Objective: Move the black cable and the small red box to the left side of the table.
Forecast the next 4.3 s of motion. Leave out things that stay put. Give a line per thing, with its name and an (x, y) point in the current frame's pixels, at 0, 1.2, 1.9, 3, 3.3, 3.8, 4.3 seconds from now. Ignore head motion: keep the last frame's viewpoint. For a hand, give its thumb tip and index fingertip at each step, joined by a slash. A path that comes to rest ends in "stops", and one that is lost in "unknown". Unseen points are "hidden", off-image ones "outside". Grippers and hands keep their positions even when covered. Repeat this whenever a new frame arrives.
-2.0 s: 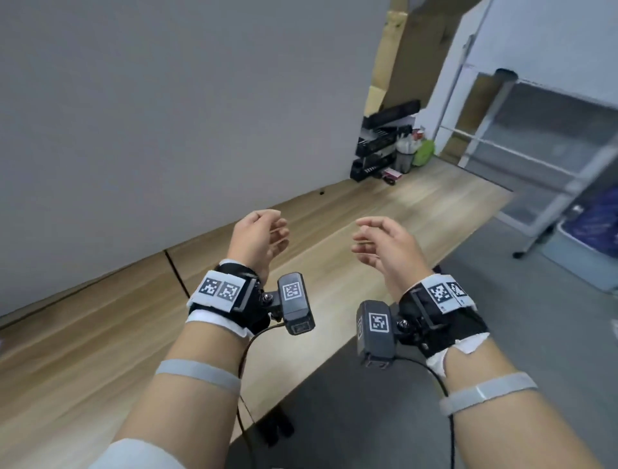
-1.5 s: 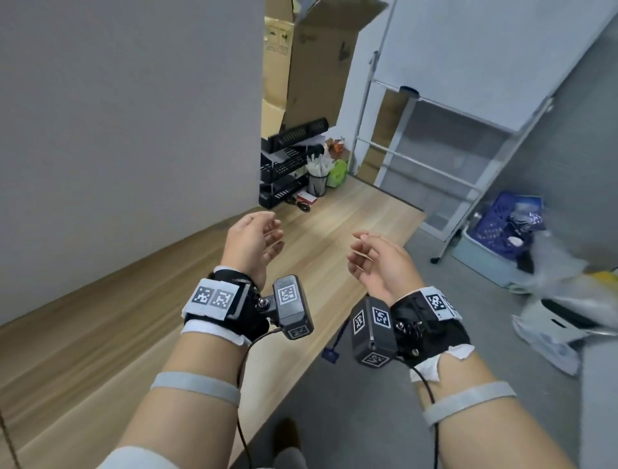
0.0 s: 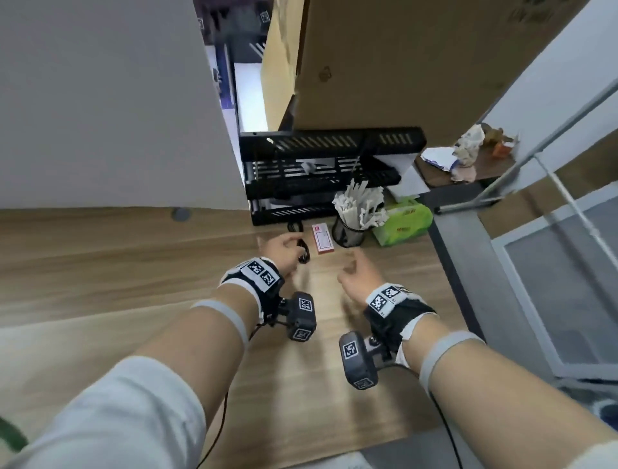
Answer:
coiled black cable: (299, 242) (167, 314) outside hidden outside outside outside
small red and white box: (323, 237) (252, 269) outside hidden outside outside outside
left hand: (301, 252)/(306, 239) (168, 313)/(172, 315) unknown
right hand: (339, 277)/(340, 258) (242, 286)/(255, 263) outside outside outside outside outside

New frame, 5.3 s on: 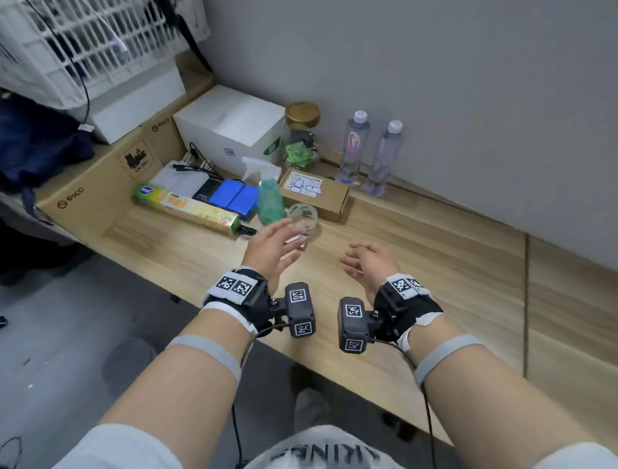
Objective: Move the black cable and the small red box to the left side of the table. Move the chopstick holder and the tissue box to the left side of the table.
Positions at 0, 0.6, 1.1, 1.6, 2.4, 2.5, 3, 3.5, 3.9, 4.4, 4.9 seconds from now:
left hand: (295, 229)/(293, 221) outside unknown
right hand: (357, 253)/(350, 247) outside unknown

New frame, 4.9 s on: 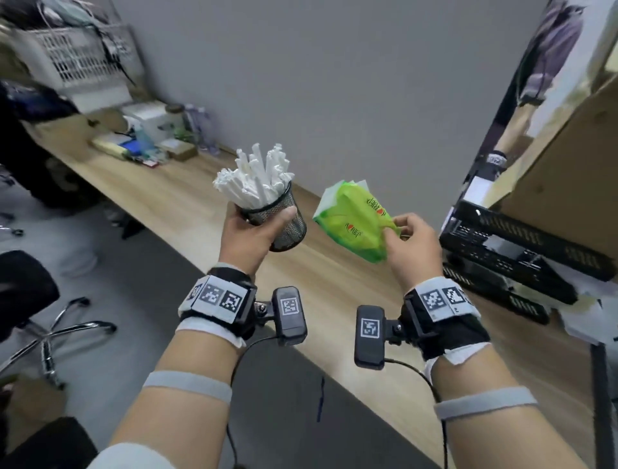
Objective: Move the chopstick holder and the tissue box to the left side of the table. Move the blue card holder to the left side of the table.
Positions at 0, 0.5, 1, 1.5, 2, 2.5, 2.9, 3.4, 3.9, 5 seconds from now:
black mesh chopstick holder: (265, 201) (94, 158) (86, 129) (91, 117) (110, 129) (137, 150) (155, 154) (173, 154) stops
green tissue pack: (353, 220) (201, 175) (166, 142) (150, 134) (164, 146) (188, 158) (200, 154) stops
left hand: (292, 214)/(264, 193) (113, 162)/(91, 148) (102, 131)/(83, 125) (103, 116)/(87, 113) (110, 125)/(108, 126) (136, 148)/(134, 147) (156, 154)/(152, 150) (174, 154)/(168, 150) (150, 152)/(151, 154) (179, 189)/(180, 189)
right hand: (385, 229)/(384, 228) (212, 170)/(213, 171) (174, 134)/(173, 135) (156, 125)/(153, 124) (157, 143)/(154, 141) (175, 153)/(175, 152) (183, 153)/(188, 151) (190, 162)/(193, 159) (179, 158)/(178, 154) (175, 236)/(178, 227)

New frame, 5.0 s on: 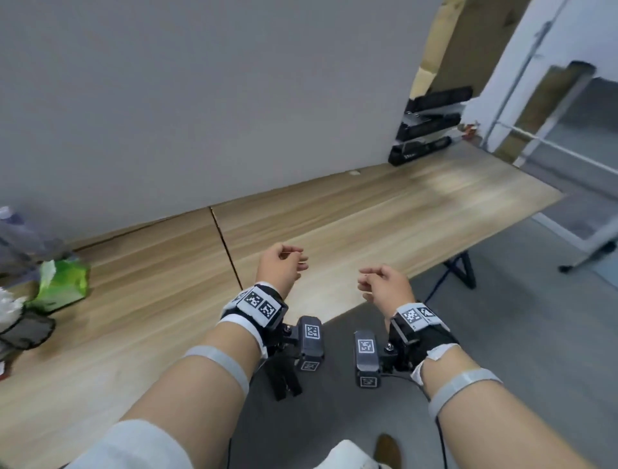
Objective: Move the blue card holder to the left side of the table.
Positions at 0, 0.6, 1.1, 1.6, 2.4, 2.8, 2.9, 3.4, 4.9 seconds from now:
blue card holder with lanyard: hidden (431, 295) (431, 295) (431, 295) (439, 297) (446, 304) (451, 306) (475, 298) (563, 229)
left hand: (292, 256)/(301, 252) (473, 228)/(484, 225) (460, 214)/(468, 211) (451, 248)/(457, 258) (443, 247)/(438, 254) (441, 248)/(436, 255) (441, 249)/(438, 255) (509, 262)/(508, 261) outside
right hand: (370, 280)/(359, 274) (548, 259)/(534, 252) (517, 239)/(508, 236) (472, 256)/(465, 254) (471, 252)/(476, 253) (489, 274)/(493, 275) (492, 275)/(495, 277) (507, 246)/(505, 250) outside

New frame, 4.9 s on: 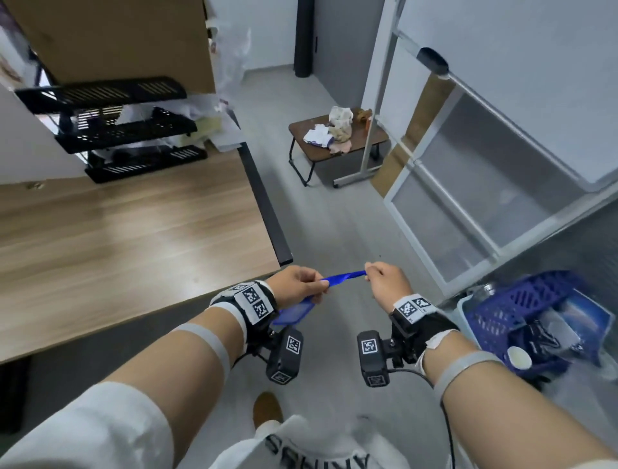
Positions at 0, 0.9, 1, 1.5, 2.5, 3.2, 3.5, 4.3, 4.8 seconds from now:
blue card holder with lanyard: (295, 311) (317, 306) (285, 352) outside outside outside hidden hidden hidden
left hand: (326, 284)/(323, 295) (305, 319)/(295, 310) (268, 352)/(262, 333) outside outside outside unknown
right hand: (367, 267)/(364, 284) (284, 277)/(306, 286) (256, 295)/(280, 301) outside outside outside unknown

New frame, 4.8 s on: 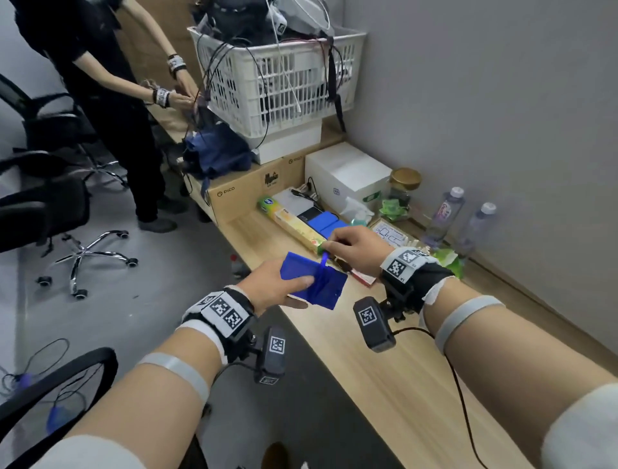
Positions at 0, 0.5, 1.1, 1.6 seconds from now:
blue card holder with lanyard: (314, 280) (297, 234) (328, 257) (356, 288)
left hand: (312, 279)/(314, 273) (295, 233)/(302, 233) (322, 260)/(333, 254) (349, 284)/(348, 280)
right hand: (324, 242)/(331, 258) (306, 258)/(302, 264) (336, 263)/(324, 265) (362, 287)/(355, 283)

